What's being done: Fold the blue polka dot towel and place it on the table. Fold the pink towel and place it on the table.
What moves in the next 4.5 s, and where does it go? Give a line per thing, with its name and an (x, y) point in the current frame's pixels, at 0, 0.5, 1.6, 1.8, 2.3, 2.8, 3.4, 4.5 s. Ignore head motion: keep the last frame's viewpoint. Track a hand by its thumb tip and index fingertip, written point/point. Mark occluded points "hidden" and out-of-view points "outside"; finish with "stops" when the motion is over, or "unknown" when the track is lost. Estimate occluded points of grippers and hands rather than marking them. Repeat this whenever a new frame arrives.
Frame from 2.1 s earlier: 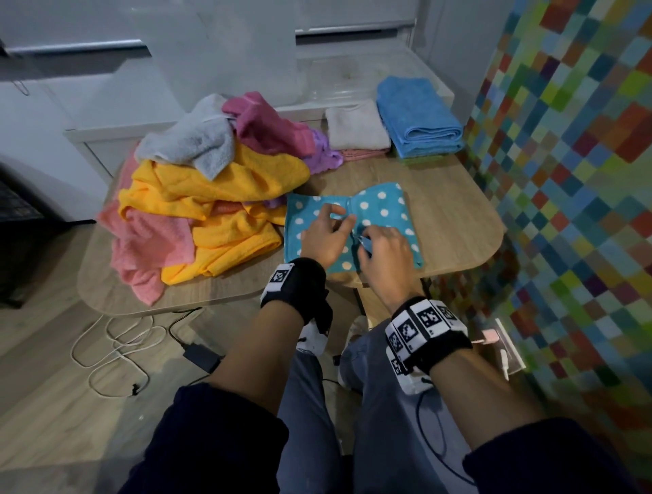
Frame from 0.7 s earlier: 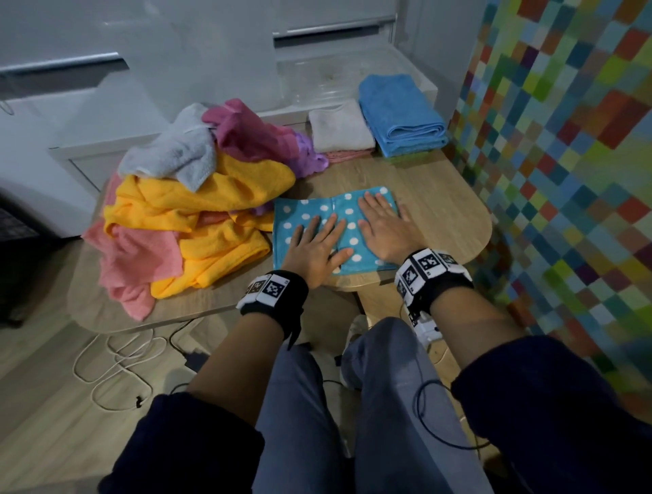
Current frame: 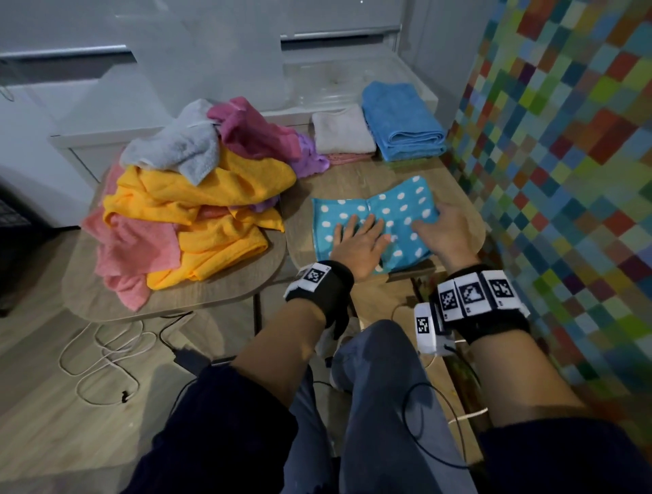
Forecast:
blue polka dot towel: (377, 224) (335, 226) (365, 232) (376, 197) (413, 65) (401, 97) (393, 105) (404, 108)
bright pink towel: (253, 130) (253, 130) (253, 130) (253, 130) (253, 130) (253, 130) (253, 130) (315, 164)
left hand: (386, 235)/(381, 221) (325, 210)/(336, 210) (352, 211)/(336, 212) (362, 172)/(347, 176) (385, 84)/(389, 67) (387, 114)/(381, 103) (378, 121)/(373, 111) (310, 128)/(320, 105)
right hand: (413, 219)/(419, 212) (323, 214)/(336, 229) (369, 224)/(374, 221) (383, 188)/(378, 185) (419, 65)/(430, 54) (412, 93)/(421, 84) (403, 106)/(407, 95) (326, 145)/(321, 130)

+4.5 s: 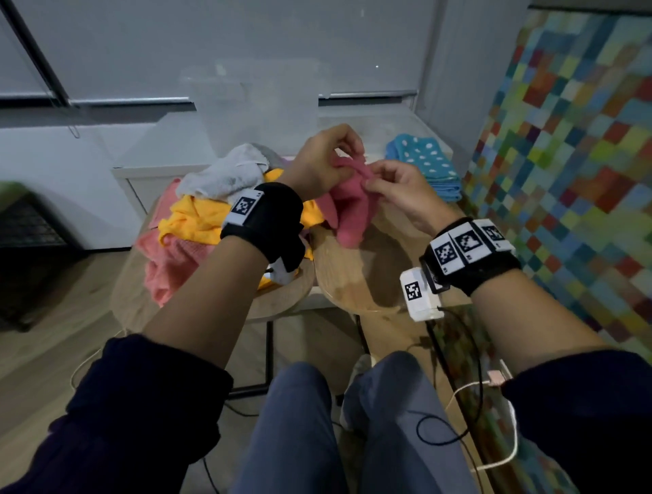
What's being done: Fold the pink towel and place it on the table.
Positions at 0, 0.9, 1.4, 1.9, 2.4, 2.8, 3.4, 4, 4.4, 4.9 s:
bright pink towel: (348, 201) (373, 242) (371, 200) (389, 248) (411, 262) (417, 264) (356, 249) (372, 252) (382, 262) (394, 258)
left hand: (350, 171)/(360, 153) (317, 178)/(326, 172) (278, 148)/(291, 126) (308, 244)/(306, 250) (362, 242)/(367, 233) (350, 273)/(347, 257) (293, 286)/(291, 273) (361, 209)/(347, 213) (367, 198)/(369, 202) (362, 231)/(354, 221)
right hand: (362, 185)/(360, 173) (422, 227)/(427, 225) (478, 167)/(478, 164) (487, 247)/(491, 264) (383, 271)/(378, 246) (410, 244)/(406, 242) (343, 269)/(337, 271) (431, 244)/(430, 244) (446, 261)/(441, 263) (461, 231)/(465, 240)

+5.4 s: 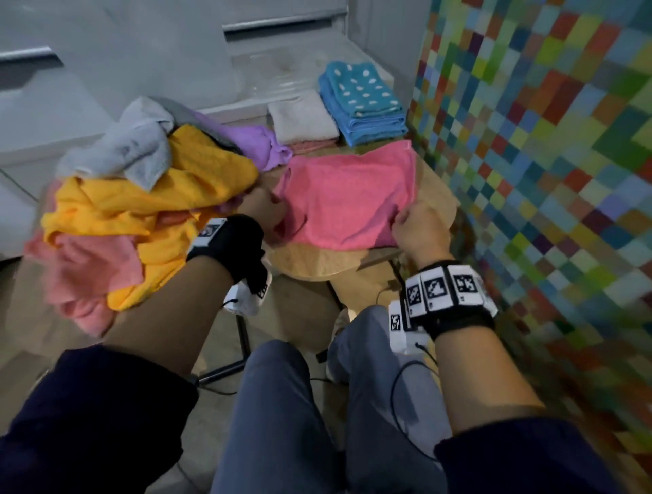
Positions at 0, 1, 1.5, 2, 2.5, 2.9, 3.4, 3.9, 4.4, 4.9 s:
bright pink towel: (346, 198) (344, 210) (341, 216) (346, 216) (347, 214) (351, 214) (354, 224) (353, 228) (349, 231) (338, 207)
left hand: (284, 202)/(275, 208) (275, 212)/(263, 209) (294, 204)/(293, 204) (290, 190)/(298, 164) (290, 202)/(287, 178) (291, 215)/(266, 200) (286, 249)/(293, 228) (289, 293)/(289, 260) (285, 249)/(269, 251) (268, 196)/(278, 198)
right hand: (399, 208)/(399, 228) (417, 226)/(411, 228) (394, 214)/(384, 211) (383, 213)/(391, 199) (364, 201)/(373, 184) (434, 218)/(451, 225) (428, 252)/(424, 257) (418, 270)/(423, 271) (429, 224)/(426, 227) (401, 163)/(399, 173)

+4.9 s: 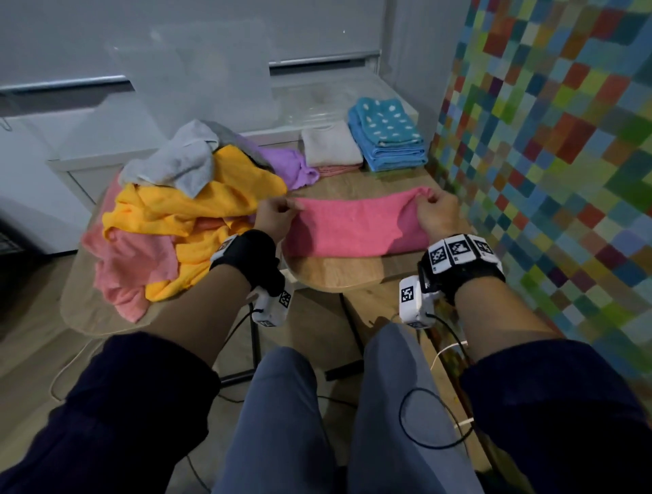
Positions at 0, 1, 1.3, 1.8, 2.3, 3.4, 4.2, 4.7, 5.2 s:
bright pink towel: (357, 226) (364, 224) (363, 229) (356, 228) (351, 225) (362, 247) (318, 240) stops
left hand: (293, 211)/(302, 214) (335, 231)/(339, 214) (342, 244)/(339, 219) (318, 245)/(312, 235) (279, 228)/(281, 216) (301, 235)/(299, 226) (298, 232)/(295, 225) (290, 234)/(295, 227) (297, 236)/(288, 233)
right hand: (419, 189)/(416, 199) (351, 227)/(346, 208) (380, 226)/(387, 209) (359, 246)/(363, 220) (410, 234)/(406, 225) (428, 229)/(439, 218) (354, 233)/(346, 228) (319, 252)/(322, 232) (333, 245)/(356, 220)

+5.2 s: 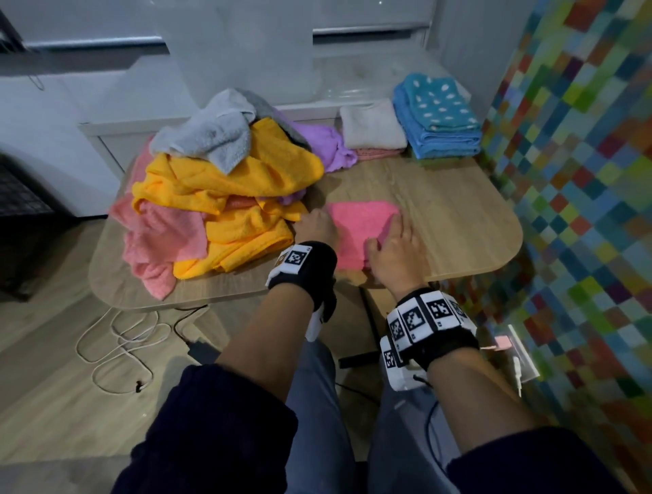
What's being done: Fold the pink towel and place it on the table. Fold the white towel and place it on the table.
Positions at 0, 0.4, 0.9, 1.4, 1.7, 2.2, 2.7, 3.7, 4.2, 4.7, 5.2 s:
bright pink towel: (361, 230) (365, 191) (372, 90) (374, 115) (367, 115) (372, 118) stops
white towel: (209, 131) (209, 131) (209, 131) (209, 131) (209, 131) (230, 133) (238, 94) (403, 182) (425, 97) (415, 224) (413, 213)
left hand: (331, 224)/(320, 219) (331, 183)/(333, 173) (346, 98)/(348, 84) (347, 122)/(357, 108) (348, 121)/(351, 127) (231, 128)/(229, 130) (213, 67)/(216, 64) (361, 137)/(333, 135) (329, 70)/(318, 51) (344, 224)/(330, 222) (341, 192)/(333, 189)
right hand: (370, 237)/(397, 212) (361, 213)/(371, 199) (396, 85)/(402, 79) (369, 130)/(368, 116) (367, 133)/(368, 113) (308, 145)/(294, 148) (241, 136)/(238, 78) (509, 85)/(510, 116) (558, 40)/(548, 25) (517, 210)/(513, 216) (507, 182)/(508, 196)

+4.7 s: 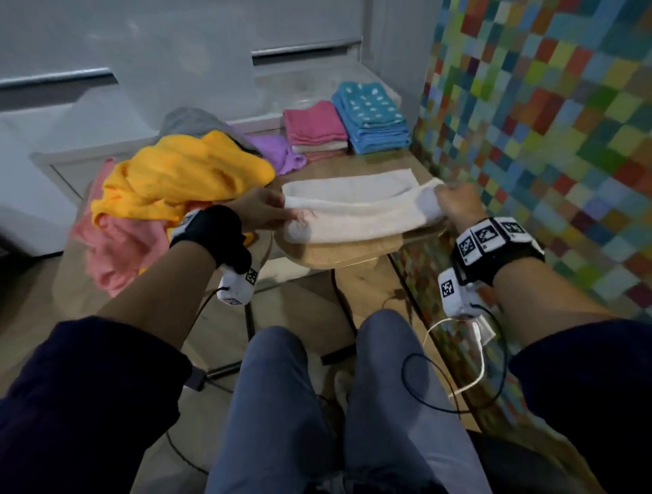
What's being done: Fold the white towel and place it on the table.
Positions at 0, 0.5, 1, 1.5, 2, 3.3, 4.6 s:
white towel: (359, 208) (358, 200) (357, 209) (356, 206) (360, 206) (353, 210) (337, 207)
left hand: (296, 214)/(281, 213) (292, 188)/(283, 186) (306, 196)/(301, 190) (306, 194)/(298, 183) (327, 216)/(320, 195) (289, 214)/(295, 206) (325, 190)/(333, 174)
right hand: (441, 184)/(441, 191) (431, 163)/(433, 174) (418, 177)/(425, 185) (418, 175)/(428, 177) (344, 205)/(346, 188) (408, 199)/(415, 208) (324, 222)/(342, 195)

